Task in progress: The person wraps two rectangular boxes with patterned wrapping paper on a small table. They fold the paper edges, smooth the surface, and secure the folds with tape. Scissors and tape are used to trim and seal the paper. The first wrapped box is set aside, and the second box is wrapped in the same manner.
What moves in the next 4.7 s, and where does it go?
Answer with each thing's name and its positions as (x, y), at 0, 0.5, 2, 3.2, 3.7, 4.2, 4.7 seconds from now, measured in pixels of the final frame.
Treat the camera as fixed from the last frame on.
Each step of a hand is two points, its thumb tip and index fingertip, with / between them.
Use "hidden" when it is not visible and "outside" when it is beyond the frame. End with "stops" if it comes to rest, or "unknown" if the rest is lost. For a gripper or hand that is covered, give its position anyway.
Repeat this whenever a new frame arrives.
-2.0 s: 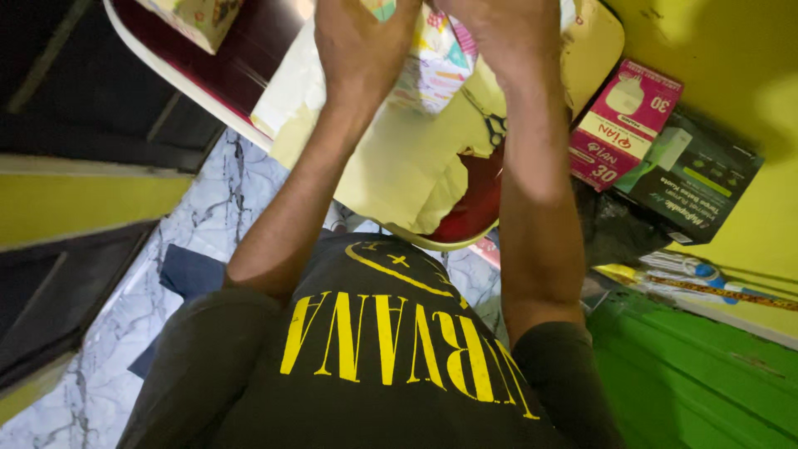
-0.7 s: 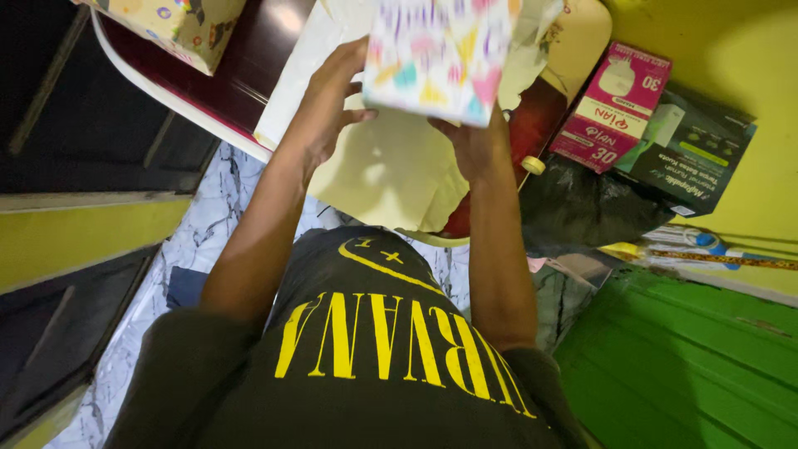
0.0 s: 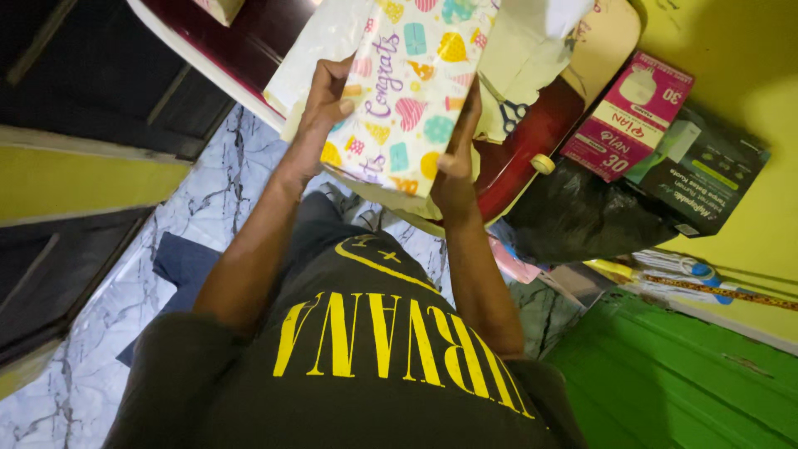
box wrapped in white Congrats paper: (409, 87) (415, 105) outside outside outside outside outside
left hand: (352, 102)/(356, 74) (358, 144)/(355, 87) outside outside outside outside outside
right hand: (443, 158)/(466, 74) (439, 137)/(468, 85) outside outside (383, 2)/outside outside (411, 20)/outside

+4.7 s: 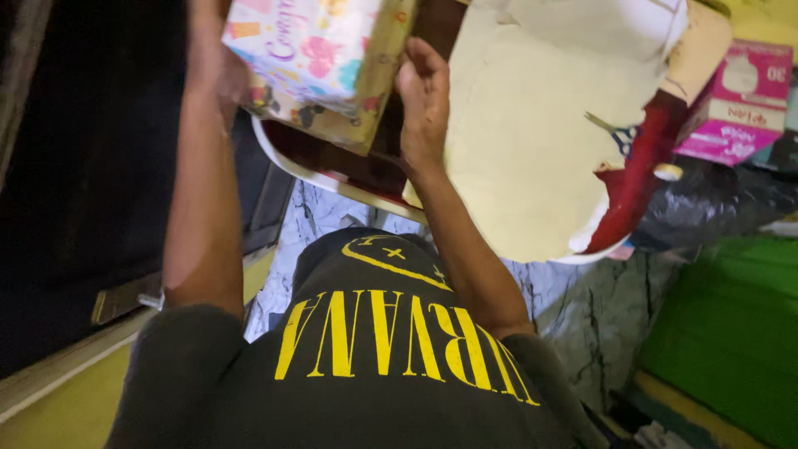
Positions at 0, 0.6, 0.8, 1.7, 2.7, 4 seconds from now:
dark green MyRepublic router box: (786, 140) (786, 140) (786, 140) (786, 140) (786, 140) outside
blue-handled scissors: (617, 133) (617, 133) (617, 133) (654, 133) (631, 163) (631, 163)
left hand: (266, 11)/(290, 13) (455, 204)/(456, 176) (495, 195)/(500, 155) (510, 179)/(512, 128) (510, 178)/(510, 127) (503, 184)/(506, 132)
right hand: (407, 75)/(415, 46) (550, 172)/(563, 160) (581, 168)/(598, 152) (633, 137)/(643, 142) outside outside

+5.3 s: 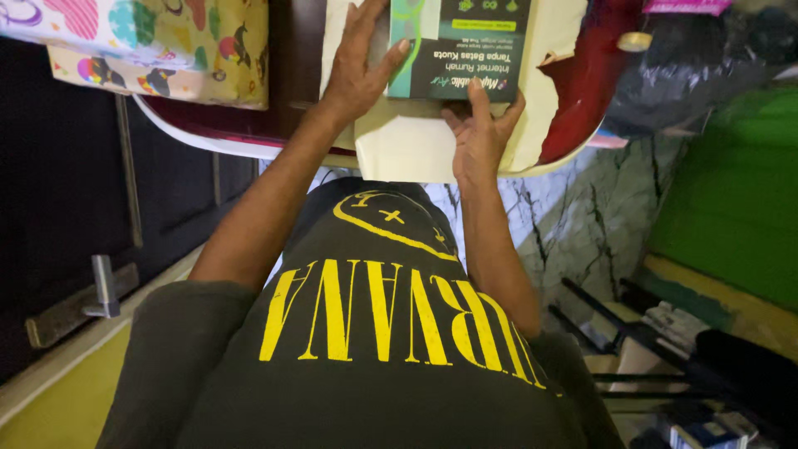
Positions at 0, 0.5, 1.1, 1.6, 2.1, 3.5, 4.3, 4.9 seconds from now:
dark green MyRepublic router box: (456, 44) (450, 59) (459, 38) (463, 29) (466, 27) (464, 26) (475, 31) (475, 31)
circus-print wrapping paper sheet with pale back: (418, 131) (418, 131) (418, 131) (418, 131) (418, 131) (418, 131) (435, 79) (440, 79)
left hand: (403, 43)/outside (397, 40)/outside (400, 24)/outside (400, 8)/outside (396, 13)/outside (397, 22)/outside (378, 76)/(373, 50) (377, 64)/(375, 69)
right hand: (477, 83)/(510, 75) (489, 89)/(488, 82) (494, 79)/(493, 72) (497, 74)/(503, 63) (501, 72)/(502, 64) (467, 169)/(471, 138) (495, 75)/(503, 66) (521, 80)/(520, 72)

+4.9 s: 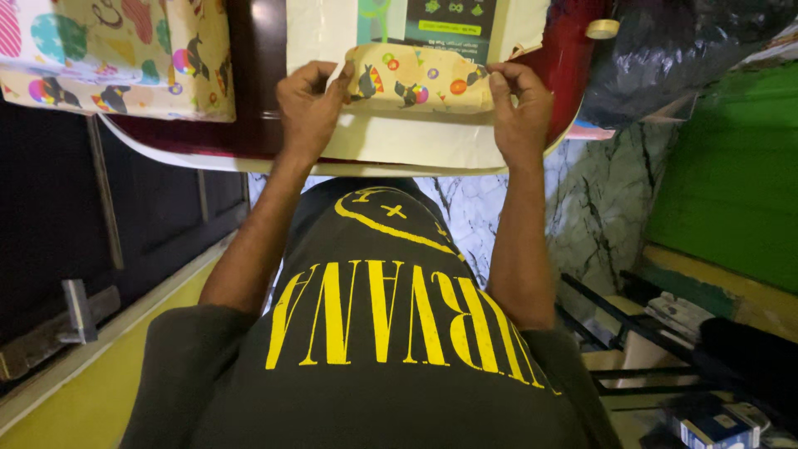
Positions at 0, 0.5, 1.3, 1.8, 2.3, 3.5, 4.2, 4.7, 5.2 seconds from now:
circus-print wrapping paper sheet with pale back: (418, 80) (412, 124) (408, 80) (408, 88) (414, 97) (412, 108) (419, 99) (418, 97) (418, 90)
left hand: (350, 70)/(350, 75) (334, 115)/(337, 96) (322, 77)/(329, 87) (345, 86)/(339, 88) (348, 92)/(339, 100) (349, 102)/(342, 101) (351, 98)/(342, 98) (350, 93)/(337, 98) (354, 85)/(345, 87)
right hand: (494, 74)/(493, 67) (468, 144)/(483, 110) (490, 81)/(495, 95) (486, 90)/(490, 104) (492, 78)/(518, 47) (481, 70)/(486, 69) (486, 57)/(485, 47) (500, 51)/(485, 50) (475, 109)/(483, 48)

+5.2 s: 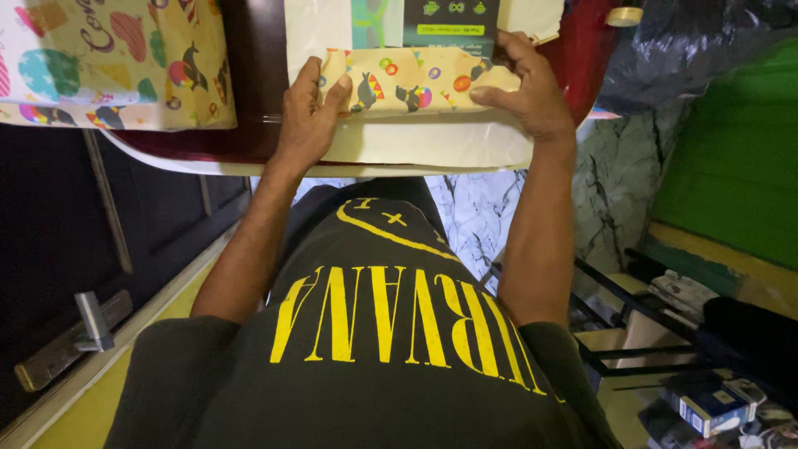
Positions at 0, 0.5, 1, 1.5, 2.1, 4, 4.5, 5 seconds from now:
dark green MyRepublic router box: (424, 27) (422, 24) (424, 19) (427, 12) (422, 8) outside stops
left hand: (348, 79)/(338, 80) (345, 78)/(343, 76) (346, 83)/(340, 82) (324, 70)/(327, 94) (317, 70)/(332, 86) (401, 114)/(409, 78) (406, 120)/(414, 83) (394, 117)/(413, 74)
right hand: (474, 101)/(482, 36) (484, 98)/(482, 49) (478, 79)/outside (456, 89)/(476, 27) (457, 93)/outside unknown

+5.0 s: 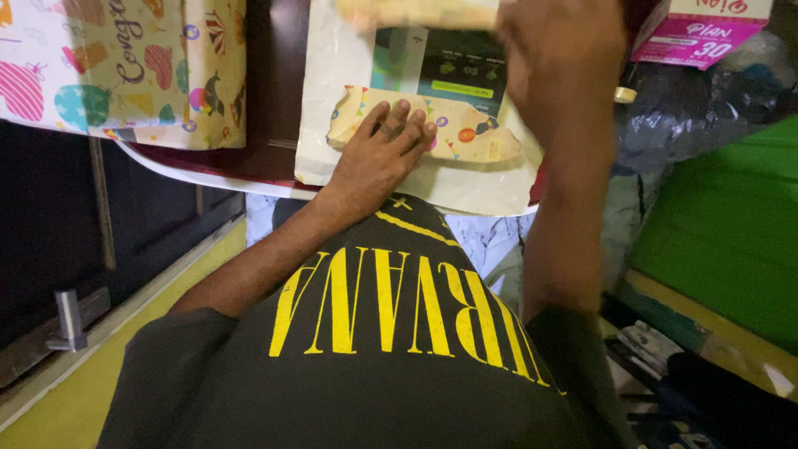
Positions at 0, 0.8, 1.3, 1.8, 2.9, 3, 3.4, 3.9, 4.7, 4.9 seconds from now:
circus-print wrapping paper sheet with pale back: (430, 122) (432, 78) (433, 89) (440, 90) (447, 86) (446, 85) (442, 81) (451, 76) (450, 71) (443, 69)
left hand: (406, 158)/(430, 124) (418, 147)/(421, 124) (410, 151)/(422, 127) (414, 151)/(432, 128) (420, 148)/(434, 112) (417, 143)/(436, 107) (416, 137)/(437, 98) (429, 129)/(443, 89) (435, 131)/(444, 79) (416, 135)/(412, 47)
right hand: (519, 35)/(516, 12) (449, 133)/(449, 109) (515, 119)/(558, 85) (437, 151)/(458, 121) (447, 144)/(450, 108) (448, 146)/(452, 108) (438, 153)/(451, 106) (447, 143)/(460, 95) (447, 134)/(465, 77) (446, 136)/(462, 79)

